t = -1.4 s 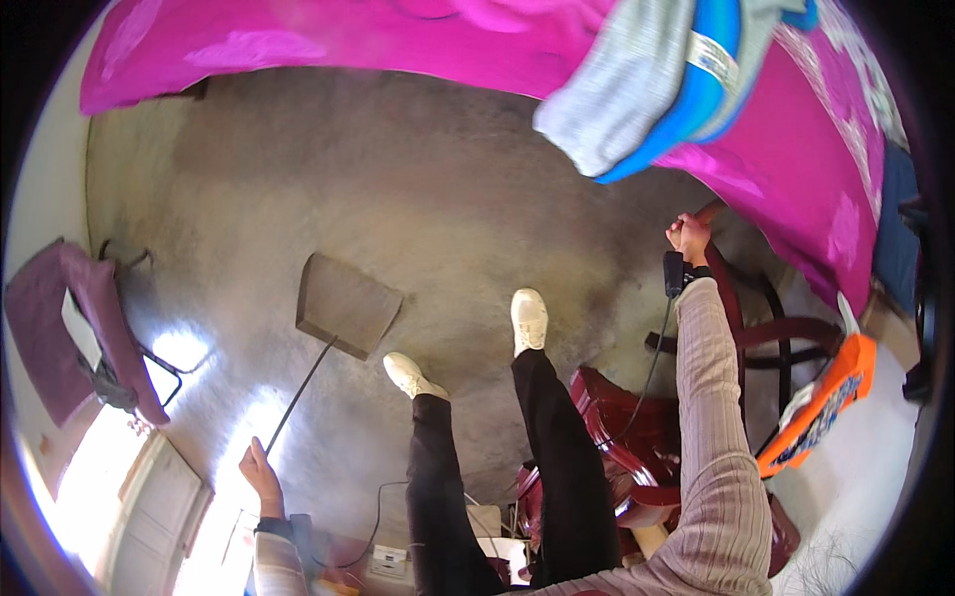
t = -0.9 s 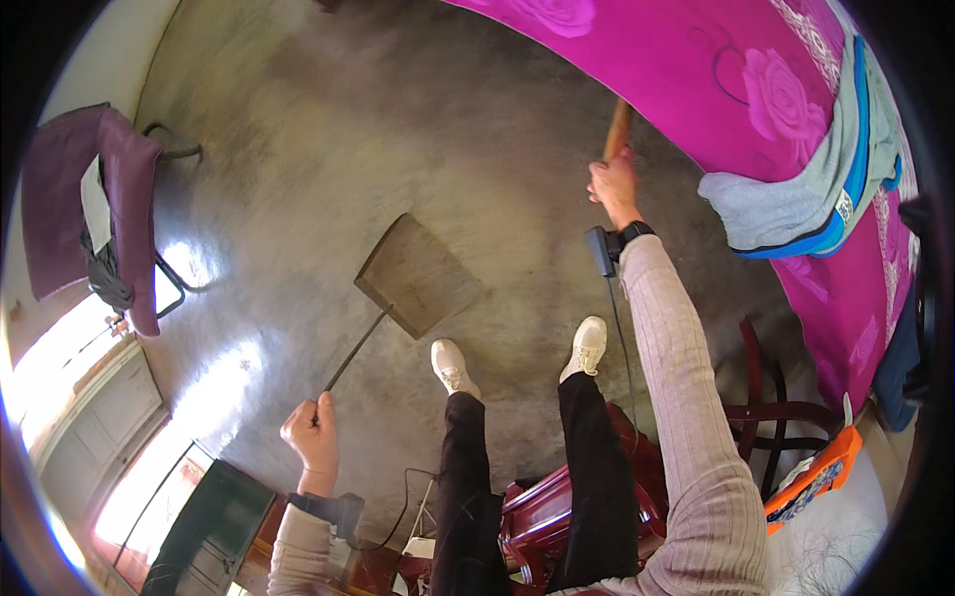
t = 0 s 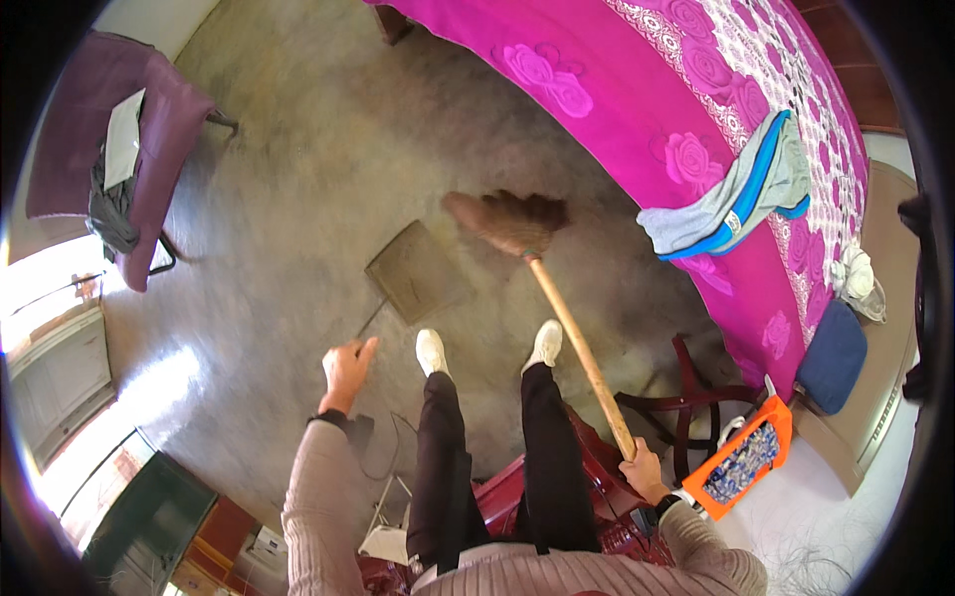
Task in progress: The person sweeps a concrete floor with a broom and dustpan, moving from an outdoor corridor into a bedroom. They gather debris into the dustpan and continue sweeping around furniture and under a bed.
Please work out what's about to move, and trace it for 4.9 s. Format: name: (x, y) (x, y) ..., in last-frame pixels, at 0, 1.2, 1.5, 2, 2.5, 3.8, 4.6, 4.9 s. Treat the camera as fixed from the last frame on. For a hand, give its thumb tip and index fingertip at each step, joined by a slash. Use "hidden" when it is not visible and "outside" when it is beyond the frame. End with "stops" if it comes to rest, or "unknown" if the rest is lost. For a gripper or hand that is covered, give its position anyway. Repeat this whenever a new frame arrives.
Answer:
wooden-handled broom: (555, 301) (458, 410) (593, 428) (591, 445) (431, 454) (255, 391) (185, 332) (141, 223)
long-handled metal dustpan: (409, 279) (387, 317) (391, 322) (385, 350) (355, 344) (272, 354) (267, 357) hidden
left hand: (375, 342)/(360, 356) (344, 357)/(334, 366) (332, 369)/(320, 383) (309, 378)/(291, 391) (285, 390)/(274, 389) (226, 391)/(230, 399) (224, 407)/(225, 406) (174, 330)/(182, 333)
right hand: (624, 460)/(632, 443) (505, 575)/(506, 558) (540, 547)/(543, 540) (521, 502)/(517, 508) (364, 529)/(365, 531) (300, 504)/(308, 496) (228, 458)/(237, 451) (165, 342)/(174, 338)

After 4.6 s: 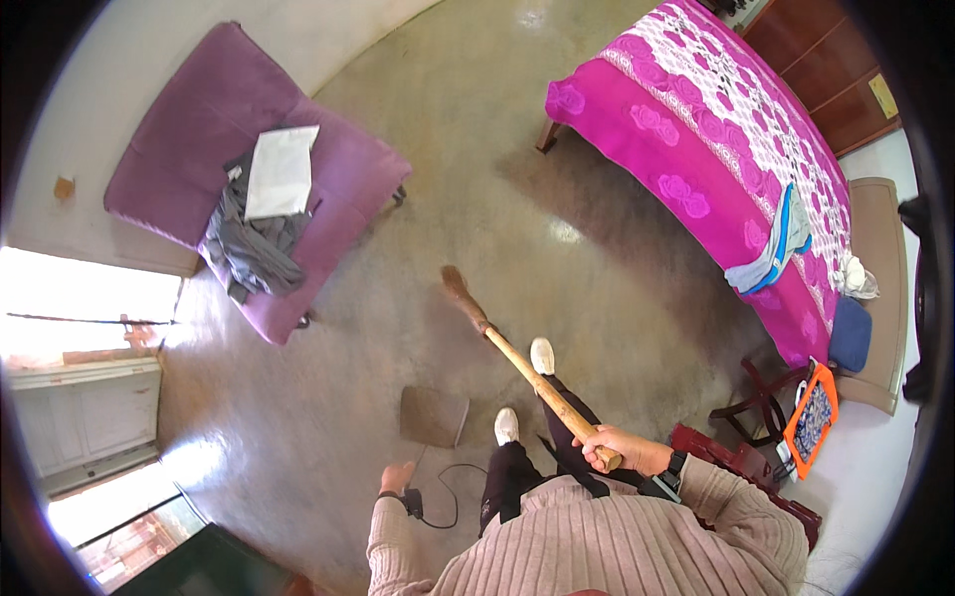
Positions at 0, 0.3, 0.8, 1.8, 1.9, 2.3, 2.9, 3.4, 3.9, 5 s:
wooden-handled broom: (510, 352) (521, 241) (503, 60) outside outside outside outside outside outside (797, 43)
left hand: (411, 463)/(406, 464) (407, 372)/(408, 378) (436, 156)/(437, 163) outside outside outside outside outside outside (795, 40)/(794, 39)
right hand: (584, 446)/(577, 445) (587, 332)/(578, 335) (540, 94)/(531, 103) outside outside outside outside outside outside (806, 54)/(806, 56)

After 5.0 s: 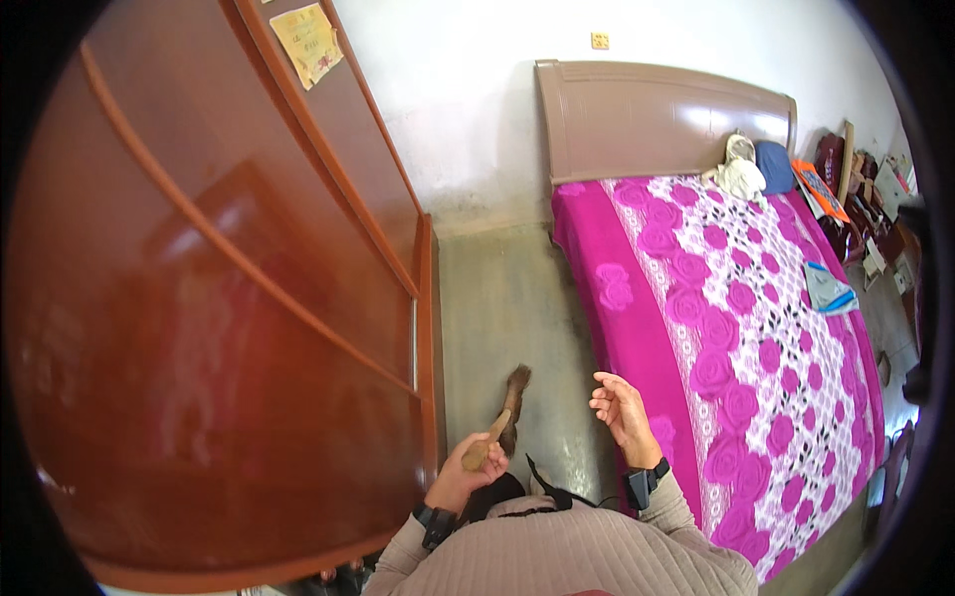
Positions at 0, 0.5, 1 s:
wooden-handled broom: (500, 425) (490, 259) (505, 190)
left hand: (486, 436)/(487, 443) (483, 265)/(485, 271) (495, 190)/(498, 199)
right hand: (609, 382)/(599, 378) (577, 179)/(570, 178) (597, 88)/(598, 90)

